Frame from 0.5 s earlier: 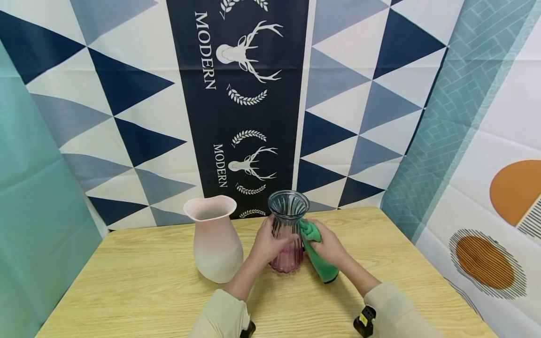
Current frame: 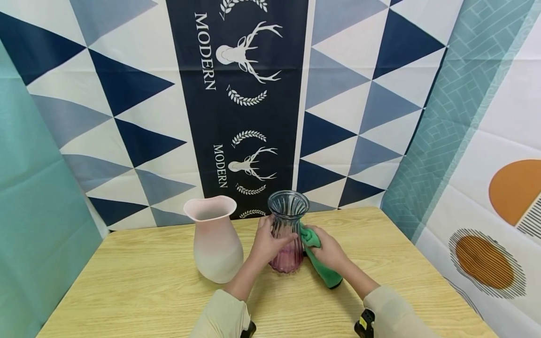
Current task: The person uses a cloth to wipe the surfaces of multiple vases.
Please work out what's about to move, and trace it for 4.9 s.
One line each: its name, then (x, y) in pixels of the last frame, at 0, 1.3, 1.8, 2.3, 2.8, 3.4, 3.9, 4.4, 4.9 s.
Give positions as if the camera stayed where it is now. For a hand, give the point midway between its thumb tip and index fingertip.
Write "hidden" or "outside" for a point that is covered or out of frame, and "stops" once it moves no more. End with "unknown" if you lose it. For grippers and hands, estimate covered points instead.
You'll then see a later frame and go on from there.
green cloth with black trim: (319, 258) (315, 243) (316, 248) (318, 256) (321, 260) (319, 251) (318, 241) (316, 245) (318, 253)
right hand: (316, 236) (316, 219) (315, 225) (316, 232) (316, 239) (317, 229) (319, 219) (316, 224) (316, 232)

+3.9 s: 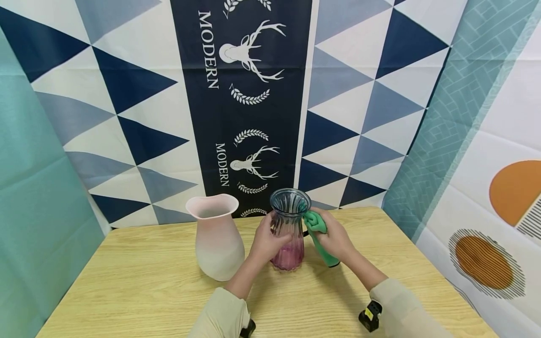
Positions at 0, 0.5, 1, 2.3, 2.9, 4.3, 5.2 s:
green cloth with black trim: (320, 240) (317, 244) (319, 252) (321, 244) (317, 232) (320, 251) (335, 239)
right hand: (321, 218) (317, 223) (317, 231) (321, 225) (319, 211) (318, 238) (321, 241)

